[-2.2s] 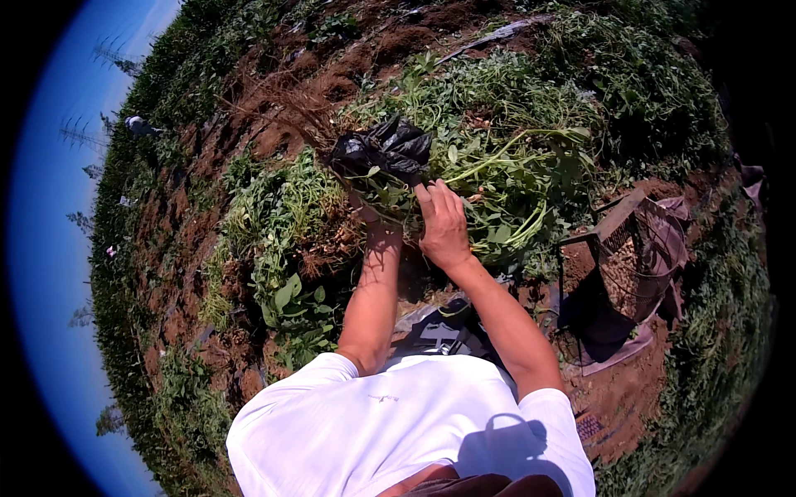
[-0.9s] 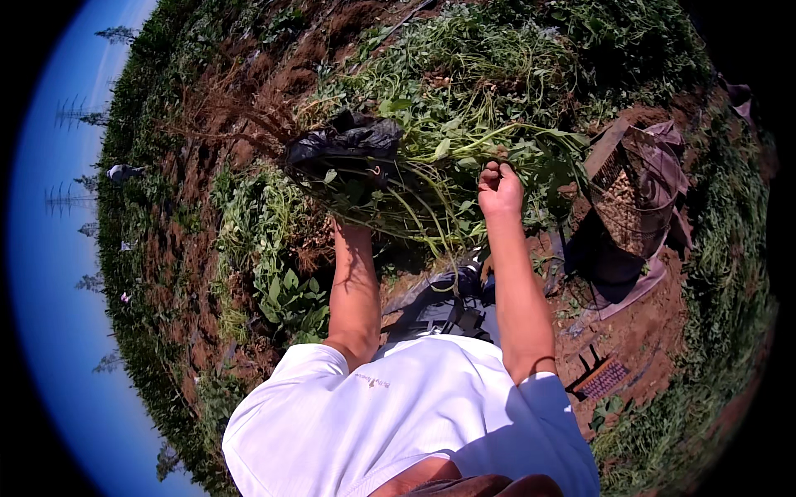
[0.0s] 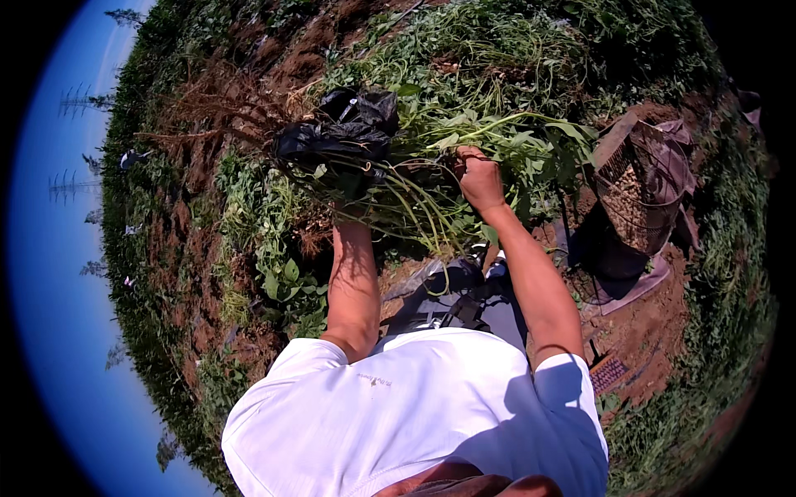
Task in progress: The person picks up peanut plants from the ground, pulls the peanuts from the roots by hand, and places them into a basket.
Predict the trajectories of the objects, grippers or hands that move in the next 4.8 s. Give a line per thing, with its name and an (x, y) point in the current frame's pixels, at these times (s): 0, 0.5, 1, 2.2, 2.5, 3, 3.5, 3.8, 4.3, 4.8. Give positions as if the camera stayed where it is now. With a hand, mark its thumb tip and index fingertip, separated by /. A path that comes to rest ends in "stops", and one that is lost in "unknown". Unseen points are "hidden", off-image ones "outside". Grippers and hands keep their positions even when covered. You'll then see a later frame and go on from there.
peanut plant bunch with black plastic scrap: (363, 168) (398, 162) (393, 165) (538, 137) (576, 159) (601, 156) outside (651, 463) hidden hidden
left hand: (316, 166)/(333, 150) (328, 156)/(344, 140) (325, 140)/(345, 126) (506, 135)/(494, 109) (535, 147)/(533, 124) (471, 164)/(472, 152) (414, 208)/(417, 204) (461, 213)/(465, 206) (392, 261)/(391, 255) (393, 307)/(389, 302)
right hand: (462, 161)/(459, 151) (522, 150)/(515, 155) (590, 196)/(588, 197) (551, 156)/(554, 136) (585, 176)/(589, 162) (635, 231)/(640, 227) outside (546, 410)/(545, 409) (611, 276)/(613, 269) (568, 258)/(568, 251)

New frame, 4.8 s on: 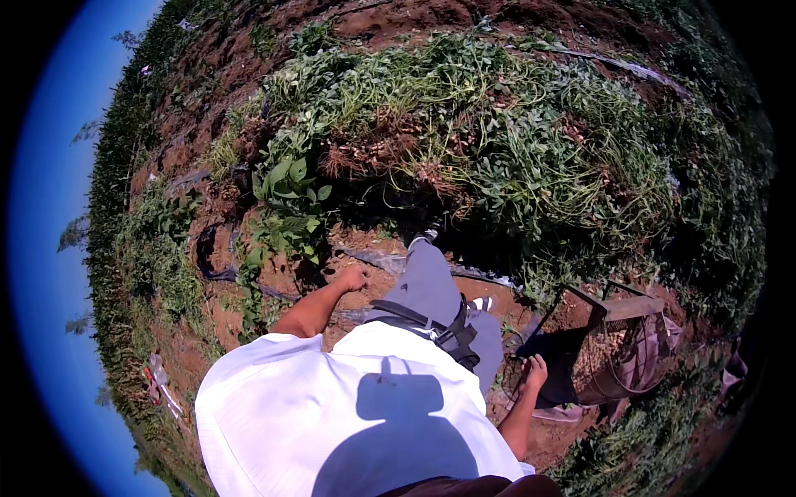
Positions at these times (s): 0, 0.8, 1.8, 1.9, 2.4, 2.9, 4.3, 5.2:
leafy peanut plant bunch with pods: hidden (485, 131) (501, 138) (516, 142) (574, 186) (572, 196) (596, 230) (596, 241)
left hand: (369, 284)/(367, 275) (302, 321)/(301, 322) (407, 188)/(409, 186) (464, 162)/(464, 164) (581, 197)/(563, 180) (579, 207)/(585, 207) (616, 273)/(622, 261) (608, 242)/(609, 239)
right hand: (532, 359)/(536, 354) (465, 143)/(479, 144) (507, 155)/(513, 154) (521, 164)/(529, 163) (558, 249)/(564, 234) (574, 289)/(571, 286) (598, 282)/(605, 270) (573, 273)/(579, 271)

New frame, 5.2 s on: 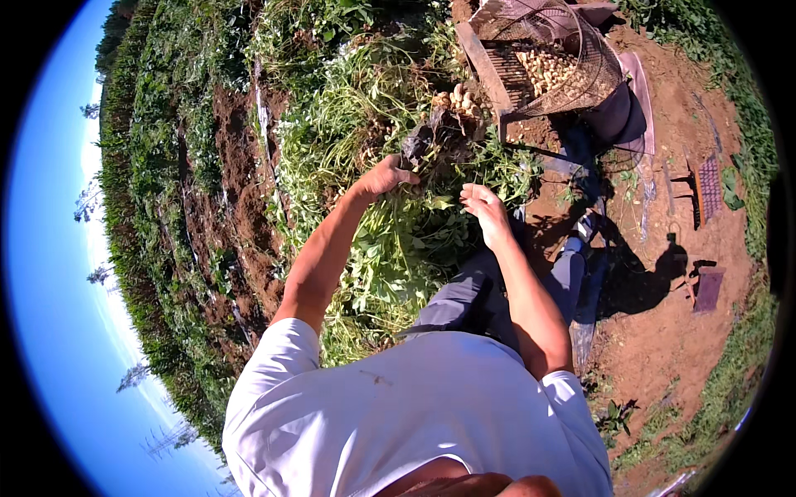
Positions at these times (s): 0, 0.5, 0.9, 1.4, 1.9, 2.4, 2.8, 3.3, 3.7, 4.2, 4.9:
leafy peanut plant bunch with pods: (420, 186) (426, 175) (426, 184) (414, 192) (419, 185) (546, 189) (579, 182) (556, 130) (553, 134) (541, 145) (528, 127)
left hand: (413, 177)/(415, 162) (432, 167)/(436, 154) (443, 184)/(431, 156) (410, 191)/(400, 179) (417, 193)/(407, 178) (563, 201)/(568, 177) (597, 206)/(613, 194) (577, 129)/(581, 116) (566, 126)/(573, 116) (556, 129)/(558, 118) (550, 124)/(562, 113)
right hand: (469, 201)/(465, 188) (454, 179)/(445, 178) (426, 193)/(426, 193) (498, 165)/(492, 165) (541, 172)/(539, 165) (588, 187)/(578, 182) (633, 270)/(631, 265) (545, 405)/(543, 403) (574, 373)/(573, 369) (572, 370)/(571, 366) (569, 366)/(568, 363)

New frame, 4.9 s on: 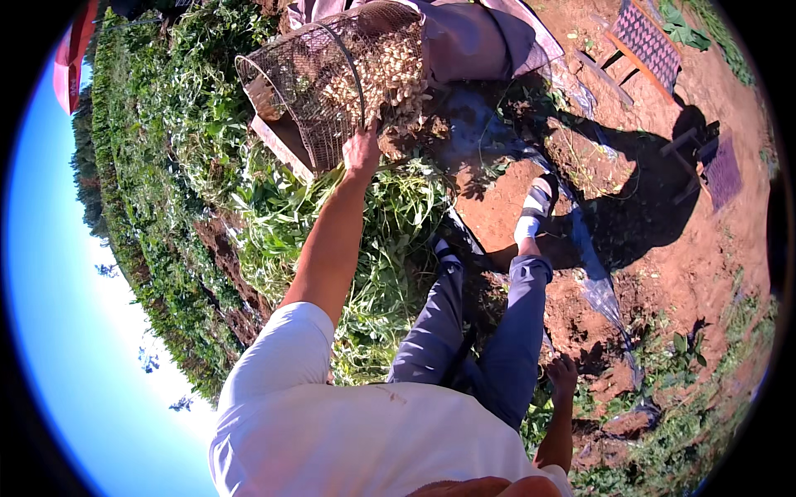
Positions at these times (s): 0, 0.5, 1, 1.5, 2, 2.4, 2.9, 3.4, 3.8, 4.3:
leafy peanut plant bunch with pods: (354, 168) (383, 177) (279, 249) (151, 209) (262, 196) (210, 175) (210, 178) (290, 190) (239, 201) (223, 245)
left hand: (377, 145)/(386, 119) (393, 160)/(382, 135) (280, 248)/(281, 232) (158, 215)/(156, 216) (253, 189)/(246, 185) (213, 180)/(206, 176) (197, 171)/(188, 173) (280, 183)/(282, 178) (234, 209)/(234, 195) (210, 251)/(207, 248)
right hand: (560, 361)/(562, 355) (566, 353)/(569, 345) (551, 293)/(553, 283) (547, 338)/(553, 326) (523, 372)/(530, 363) (518, 360)/(524, 349) (514, 365)/(519, 356) (515, 364)/(520, 355) (509, 321)/(514, 311) (266, 272)/(263, 250)

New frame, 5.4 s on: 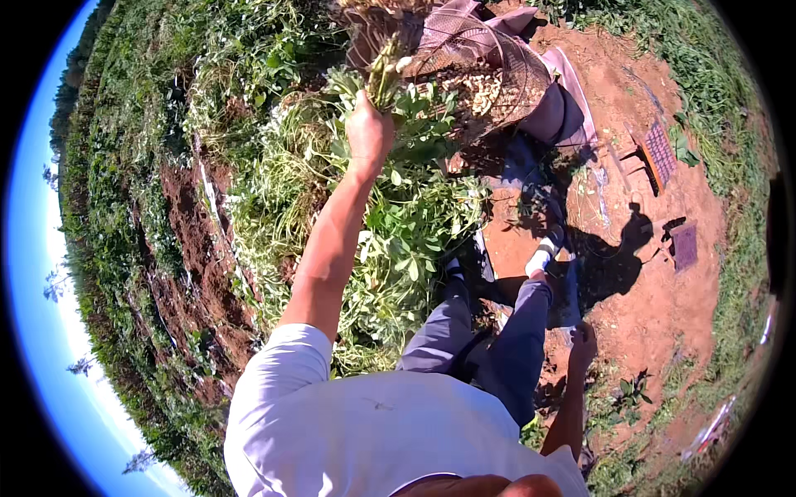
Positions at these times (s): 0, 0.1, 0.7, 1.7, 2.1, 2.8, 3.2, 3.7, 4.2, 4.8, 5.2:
leafy peanut plant bunch with pods: (388, 106) (403, 136) (401, 135) (326, 173) (292, 199) (357, 156) (321, 162) (321, 161) (353, 179) (354, 180) (357, 184)
left hand: (283, 101)/(269, 94) (370, 138)/(363, 130) (387, 132)/(376, 131) (324, 178)/(307, 167) (302, 208)/(285, 199) (360, 172)/(333, 176) (314, 193)/(304, 157) (314, 175)/(313, 121) (346, 193)/(343, 146) (349, 198)/(345, 153) (347, 217)/(340, 175)
right hand: (577, 326)/(578, 320) (579, 343)/(580, 336) (554, 370)/(556, 363) (485, 188)/(480, 177) (374, 127)/(360, 124) (413, 81)/(405, 88) (447, 48)/(451, 44) (396, 79)/(375, 70) (433, 109)/(423, 106) (426, 82)/(422, 86) (452, 30)/(456, 35)

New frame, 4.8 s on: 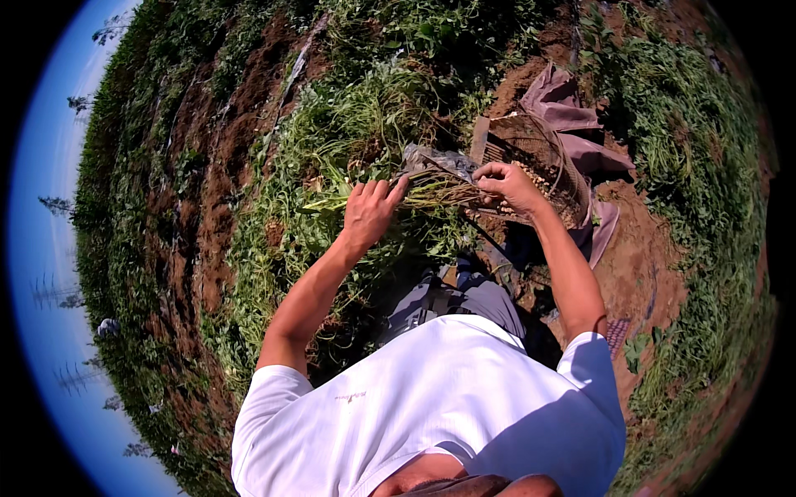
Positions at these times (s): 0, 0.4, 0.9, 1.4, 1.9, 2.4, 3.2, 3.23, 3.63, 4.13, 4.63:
leafy peanut plant bunch with pods: (398, 194) (398, 197) (397, 200) (397, 197) (354, 167) (356, 157) (348, 144) (347, 144) (341, 158) (355, 157) (353, 168)
left hand: (387, 199)/(407, 177) (378, 207)/(394, 185) (375, 205)/(393, 183) (377, 204)/(393, 184) (357, 178)/(350, 172) (359, 169)/(352, 164) (344, 158)/(343, 156) (344, 158)/(342, 156) (339, 172)/(337, 164) (351, 175)/(349, 164) (349, 183)/(346, 173)
right hand: (480, 180)/(478, 178) (539, 150)/(539, 154) (477, 169)/(483, 171) (502, 160)/(512, 160) (469, 161)/(472, 154) (418, 122)/(431, 127) (408, 147)/(399, 127) (408, 145)/(399, 128) (488, 136)/(490, 132) (420, 144)/(424, 139) (418, 145)/(427, 135)

